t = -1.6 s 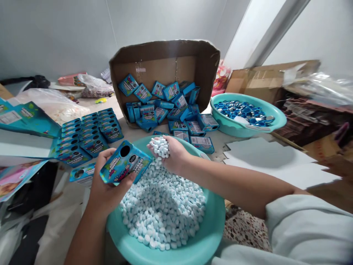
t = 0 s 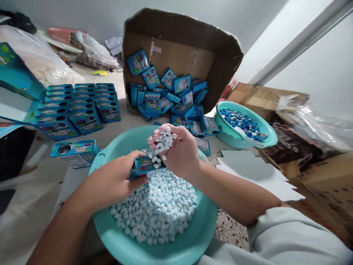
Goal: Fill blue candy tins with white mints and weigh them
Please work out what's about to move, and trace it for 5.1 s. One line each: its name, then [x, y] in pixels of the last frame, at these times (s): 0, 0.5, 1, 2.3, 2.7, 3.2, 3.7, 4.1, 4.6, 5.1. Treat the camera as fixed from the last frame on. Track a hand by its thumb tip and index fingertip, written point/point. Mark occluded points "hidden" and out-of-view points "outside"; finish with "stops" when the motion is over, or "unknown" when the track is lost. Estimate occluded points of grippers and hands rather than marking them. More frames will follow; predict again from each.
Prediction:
blue candy tin: [146, 166] [144, 165] [146, 161] [136, 145] [128, 139] [129, 138] [134, 140] [137, 142] [129, 137] [127, 149]
handful of white mints: [163, 141] [165, 145] [153, 158] hidden hidden hidden hidden hidden hidden hidden
handful of white mints: hidden hidden hidden hidden hidden hidden hidden hidden [142, 163] [160, 142]
left hand: [147, 175]/[148, 160] [148, 173]/[148, 162] [145, 170]/[142, 158] [144, 154]/[135, 143] [135, 147]/[127, 135] [134, 147]/[122, 139] [136, 149]/[126, 139] [137, 151]/[126, 141] [131, 142]/[125, 137] [130, 152]/[121, 145]
right hand: [167, 125]/[164, 131] [168, 120]/[171, 141] [175, 117]/[146, 118] [164, 119]/[157, 133] [146, 135]/[140, 140] [122, 186]/[123, 164] [123, 169]/[121, 183] [126, 165]/[115, 188] [143, 147]/[132, 152] [160, 128]/[156, 131]

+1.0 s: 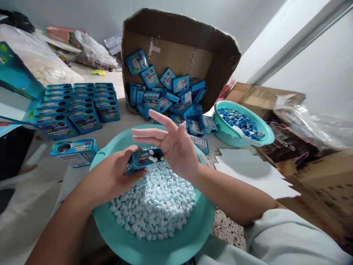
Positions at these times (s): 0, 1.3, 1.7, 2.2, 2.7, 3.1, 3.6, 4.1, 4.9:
blue candy tin: [145, 160] [135, 144] [127, 138] [129, 136] [134, 139] [136, 140] [128, 135] [127, 147] [144, 160]
handful of white mints: hidden hidden hidden hidden hidden hidden [142, 162] [159, 141] [162, 138]
left hand: [145, 168]/[141, 157] [143, 152]/[135, 142] [134, 145]/[127, 134] [134, 145]/[121, 137] [135, 148]/[126, 138] [137, 149]/[126, 140] [131, 140]/[124, 135] [129, 150]/[121, 144] [145, 166]/[142, 155]
right hand: [174, 115]/[145, 116] [162, 118]/[156, 131] [145, 133]/[139, 139] [122, 184]/[122, 163] [123, 167]/[121, 181] [125, 164]/[115, 186] [142, 145]/[131, 151] [159, 127]/[155, 130] [170, 104]/[160, 125]

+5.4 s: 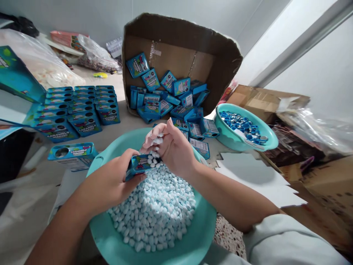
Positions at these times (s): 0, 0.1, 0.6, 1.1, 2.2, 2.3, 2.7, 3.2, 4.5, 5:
blue candy tin: [142, 165] [143, 164] [143, 163] [139, 160] [137, 152] [137, 152] [136, 150] [125, 143] [127, 141] [129, 141]
handful of white mints: [156, 149] [155, 152] [151, 159] hidden hidden hidden hidden hidden hidden hidden
left hand: [144, 171]/[141, 158] [144, 171]/[141, 158] [142, 170]/[139, 159] [141, 166]/[136, 153] [138, 159]/[130, 146] [137, 158]/[131, 145] [137, 158]/[129, 145] [130, 149]/[116, 140] stops
right hand: [165, 112]/[154, 139] [164, 113]/[155, 139] [149, 135]/[153, 157] [146, 137]/[143, 155] [148, 137]/[147, 135] [148, 137]/[146, 136] [145, 137]/[141, 134] [143, 222]/[134, 185] [145, 164]/[136, 157] [119, 174]/[115, 178]

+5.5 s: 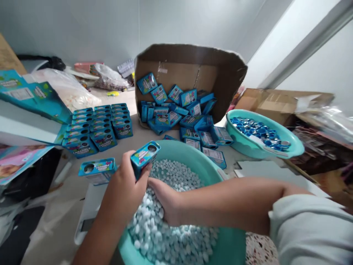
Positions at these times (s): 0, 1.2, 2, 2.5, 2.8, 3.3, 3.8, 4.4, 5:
blue candy tin: [145, 158] [145, 158] [155, 168] [160, 174] stops
handful of white mints: hidden [173, 156] [181, 149] [181, 146] [180, 147] [181, 146] [183, 146] [180, 148] [182, 145]
left hand: [145, 163]/[136, 154] [146, 166]/[136, 157] [152, 175]/[148, 166] [158, 181]/[155, 171] [159, 183]/[155, 173] [161, 182]/[156, 173] stops
right hand: [137, 180]/[125, 193] [166, 138]/[169, 145] [174, 129]/[179, 136] [176, 126]/[181, 135] [176, 126]/[181, 136] [177, 127]/[183, 136] [179, 125]/[184, 135] stops

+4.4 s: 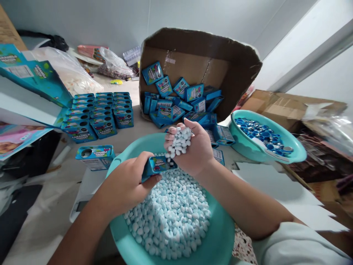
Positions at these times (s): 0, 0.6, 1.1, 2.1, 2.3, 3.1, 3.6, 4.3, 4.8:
blue candy tin: [158, 166] [158, 165] [157, 163] [157, 163] [155, 163] [140, 150] [142, 151] [144, 150] [145, 151]
left hand: [157, 172]/[154, 162] [157, 171]/[153, 162] [158, 169]/[152, 157] [158, 170]/[153, 157] [158, 169]/[153, 157] [147, 154]/[135, 141] [149, 156]/[138, 143] [148, 155]/[138, 142] [146, 157]/[142, 141]
right hand: [181, 118]/[185, 129] [184, 117]/[188, 129] [186, 113]/[191, 128] [185, 112]/[190, 127] [186, 112]/[190, 128] [155, 132]/[152, 126] [158, 139]/[151, 137] [163, 138]/[158, 138] [155, 140]/[153, 137]

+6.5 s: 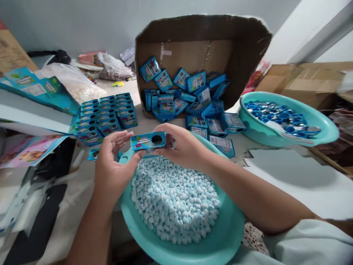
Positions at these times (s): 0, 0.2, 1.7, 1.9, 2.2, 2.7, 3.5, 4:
blue candy tin: [148, 144] [148, 147] [153, 137] [155, 136] [155, 138] stops
blue candy tin: [95, 155] [95, 155] [103, 149] [94, 150] [106, 155] [100, 150] [104, 157] [105, 157]
left hand: [141, 150]/[126, 133] [97, 137]/[89, 132] [108, 162]/[117, 152] [104, 170]/[113, 158] [107, 170]/[126, 159] [97, 154]/[89, 142] [99, 168]/[91, 138] [102, 169]/[93, 141]
right hand: [153, 151]/[152, 137] [152, 154]/[149, 142] [153, 142]/[156, 131] [155, 142]/[158, 128] [154, 142]/[155, 129] [154, 145]/[155, 132] stops

